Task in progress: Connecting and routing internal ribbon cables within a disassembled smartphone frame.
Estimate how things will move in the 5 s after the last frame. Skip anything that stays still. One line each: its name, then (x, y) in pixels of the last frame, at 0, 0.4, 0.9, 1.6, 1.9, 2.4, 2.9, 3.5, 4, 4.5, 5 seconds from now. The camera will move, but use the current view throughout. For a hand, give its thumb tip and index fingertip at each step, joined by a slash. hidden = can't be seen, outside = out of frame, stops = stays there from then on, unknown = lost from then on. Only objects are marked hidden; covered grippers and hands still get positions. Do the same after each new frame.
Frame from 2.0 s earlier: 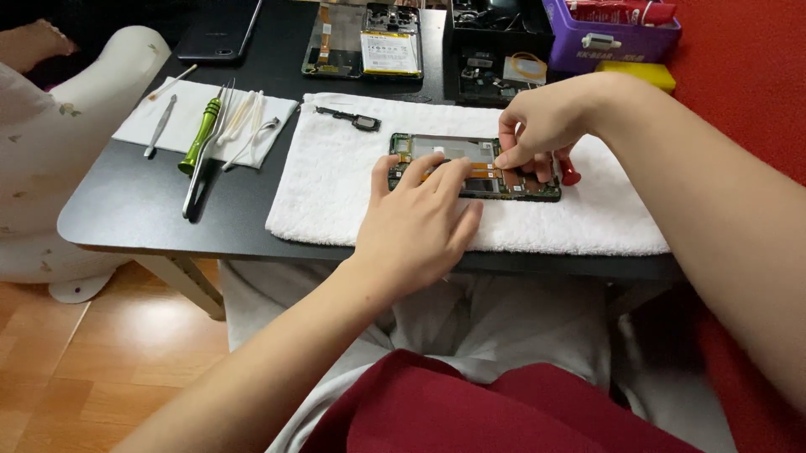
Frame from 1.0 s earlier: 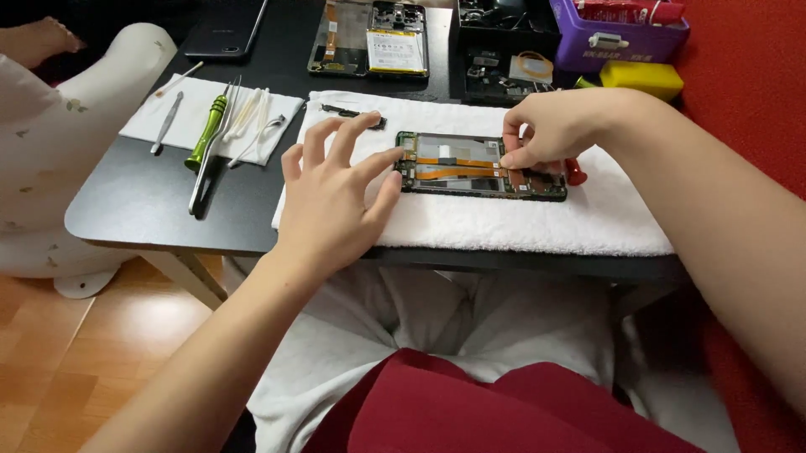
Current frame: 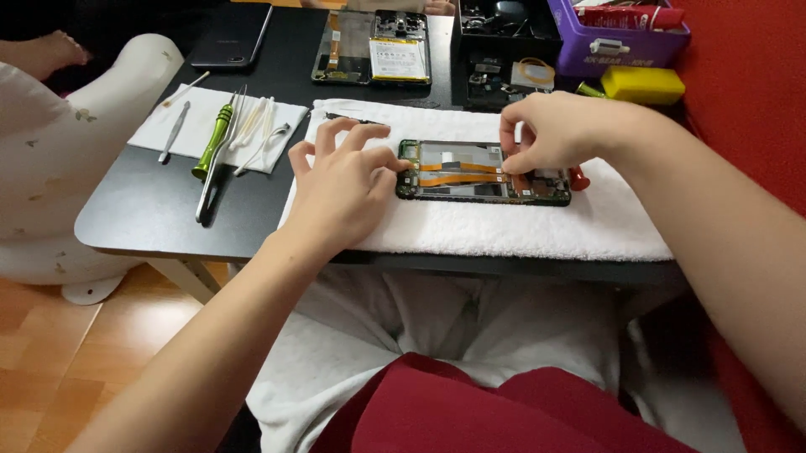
left hand: (380, 178)/(401, 176) (381, 177)/(397, 177) (372, 175)/(395, 169) (370, 178)/(398, 178) (362, 164)/(389, 162) (375, 180)/(399, 175) (377, 183)/(400, 176) (382, 186)/(408, 175) (381, 183)/(390, 160) (356, 183)/(395, 179) (370, 177)/(395, 179)
right hand: (508, 174)/(515, 167) (429, 187)/(418, 173) (417, 184)/(420, 182) (428, 182)/(415, 174) (432, 178)/(414, 166) (435, 177)/(411, 169) (438, 179)/(412, 157) (442, 181)/(420, 156) (431, 181)/(415, 171) (430, 180)/(416, 174) (421, 181)/(413, 173)

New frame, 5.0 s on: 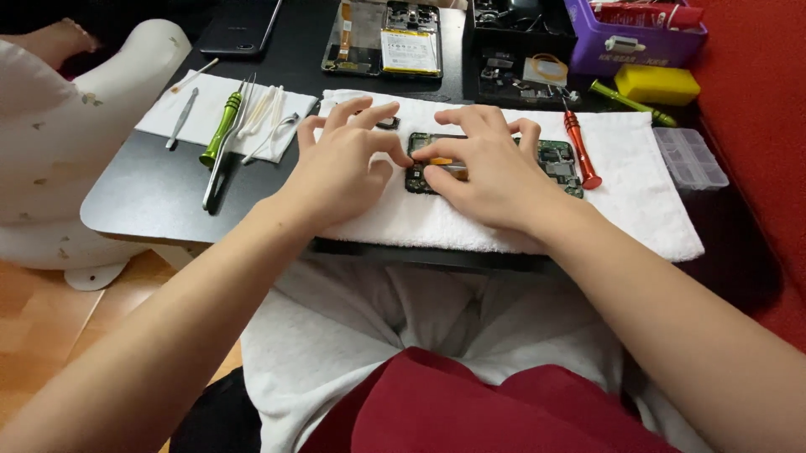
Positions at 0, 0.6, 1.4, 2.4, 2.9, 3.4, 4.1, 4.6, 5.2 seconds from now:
left hand: (377, 170)/(404, 173) (389, 171)/(411, 162) (432, 189)/(404, 175) (425, 190)/(395, 186) (402, 156)/(413, 143) (418, 158)/(420, 151) (394, 147)/(417, 153) (403, 146)/(409, 148) (400, 144)/(408, 143)
right hand: (429, 176)/(421, 168) (431, 175)/(425, 170) (445, 191)/(432, 171) (489, 191)/(472, 175) (450, 173)/(448, 155) (422, 171)/(432, 175) (424, 175)/(432, 178) (424, 175)/(437, 177) (428, 174)/(430, 174)

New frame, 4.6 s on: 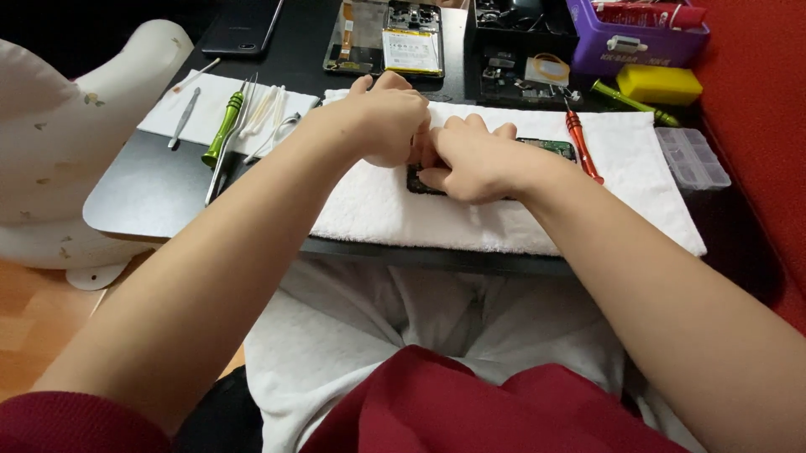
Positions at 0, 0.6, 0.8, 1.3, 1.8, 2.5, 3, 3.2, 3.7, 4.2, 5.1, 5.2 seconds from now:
orange ribbon cable with black connector: hidden hidden hidden (475, 161) (499, 165) (480, 168) hidden hidden hidden hidden hidden hidden
plain orange ribbon cable: hidden hidden hidden (527, 151) (501, 163) (473, 177) hidden hidden hidden hidden hidden hidden
left hand: (403, 146)/(409, 148) (400, 144)/(408, 143) (396, 160)/(415, 137) (443, 156)/(443, 138) (504, 187)/(493, 163) (506, 161)/(525, 153) (519, 166)/(527, 156) (516, 163)/(523, 158) (514, 165)/(520, 163) (509, 166)/(511, 159) stops
right hand: (424, 175)/(437, 177) (428, 174)/(430, 174) (423, 172)/(427, 167) (531, 126)/(525, 99) (525, 182)/(527, 175) (526, 180)/(522, 174) (523, 182)/(531, 161) (522, 187)/(534, 160) (523, 187)/(530, 170) (524, 186)/(529, 177) (517, 185)/(530, 177) (517, 183)/(529, 174)

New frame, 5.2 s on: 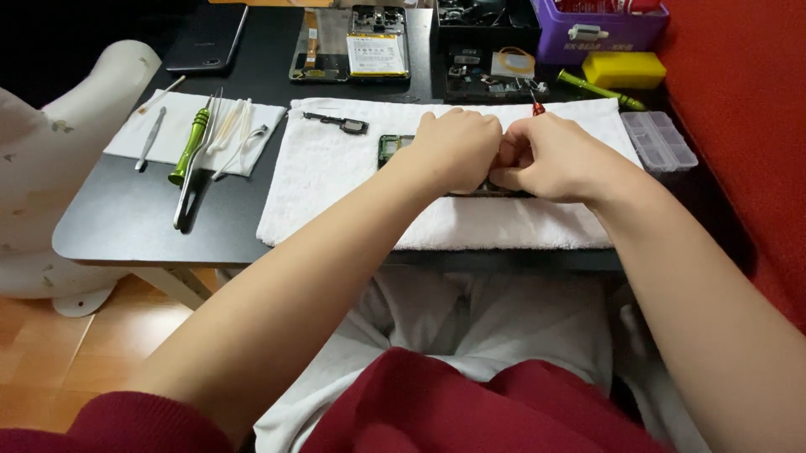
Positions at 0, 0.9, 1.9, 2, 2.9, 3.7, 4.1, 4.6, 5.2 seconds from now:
plain orange ribbon cable: hidden (443, 170) hidden hidden (327, 183) hidden hidden (328, 183) (328, 183)
left hand: (479, 163)/(485, 150) (355, 116)/(352, 116) (481, 179)/(472, 167) (476, 178)/(472, 165) (360, 124)/(376, 124) (384, 165)/(391, 161) (363, 158)/(384, 161) (366, 148)/(390, 160) (383, 97)/(386, 100)
right hand: (487, 180)/(499, 170) (493, 175)/(492, 176) (491, 177)/(498, 183) (490, 175)/(495, 181) (534, 127)/(530, 118) (500, 170)/(495, 157) stops

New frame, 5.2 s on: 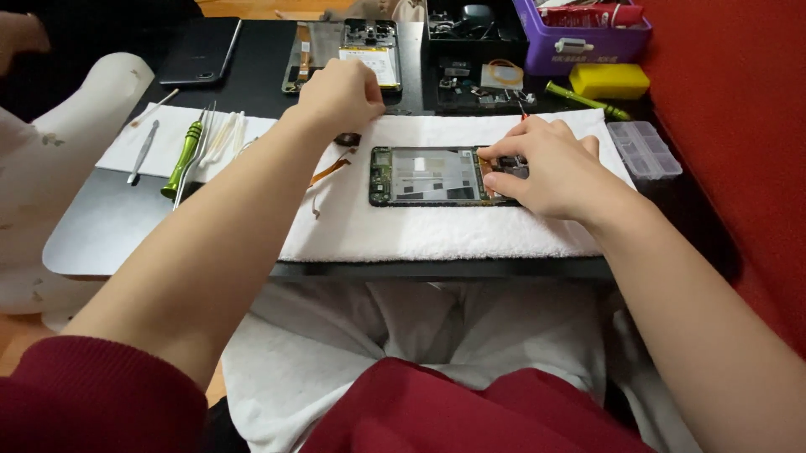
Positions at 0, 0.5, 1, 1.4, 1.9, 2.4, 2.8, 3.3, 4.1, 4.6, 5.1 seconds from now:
thin black antenna wire: hidden hidden hidden hidden (406, 212) (502, 197) (503, 196) (510, 194) (365, 188) (362, 189) (364, 199)
left hand: (373, 108)/(376, 111) (358, 108)/(370, 110) (360, 108)/(370, 88) (463, 94)/(470, 103) (481, 181)/(490, 184) (477, 188)/(488, 191) (483, 190)/(490, 193) (510, 207)/(502, 190) (512, 191)/(505, 195) (503, 182)/(503, 187) (501, 189)/(501, 197)
right hand: (485, 180)/(480, 163) (485, 181)/(480, 163) (486, 181)/(478, 165) (520, 144)/(522, 110) (522, 199)/(520, 197) (524, 193)/(526, 198) (527, 190)/(527, 191) (525, 186)/(526, 199) (529, 188)/(525, 198) (540, 175)/(545, 183) (541, 186)/(539, 188)

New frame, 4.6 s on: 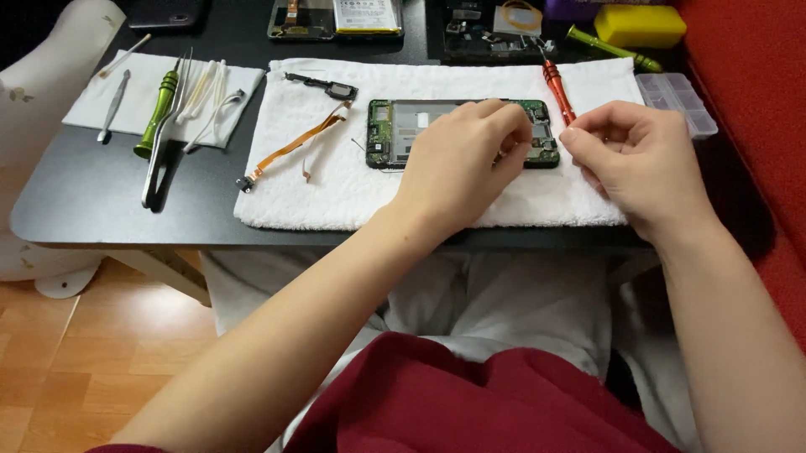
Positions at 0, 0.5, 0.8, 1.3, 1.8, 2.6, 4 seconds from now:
thin black antenna wire: (360, 147) (362, 159) (385, 174) stops
left hand: (521, 140)/(520, 146) (517, 149)/(517, 158) (523, 149)/(520, 156) (531, 157)/(527, 163) (534, 155)/(532, 163) (531, 155)/(526, 159) (527, 158)/(524, 164)
right hand: (562, 133)/(567, 143) (563, 146)/(561, 148) (557, 153)/(558, 151) (556, 157)/(554, 159) (548, 149)/(557, 154) stops

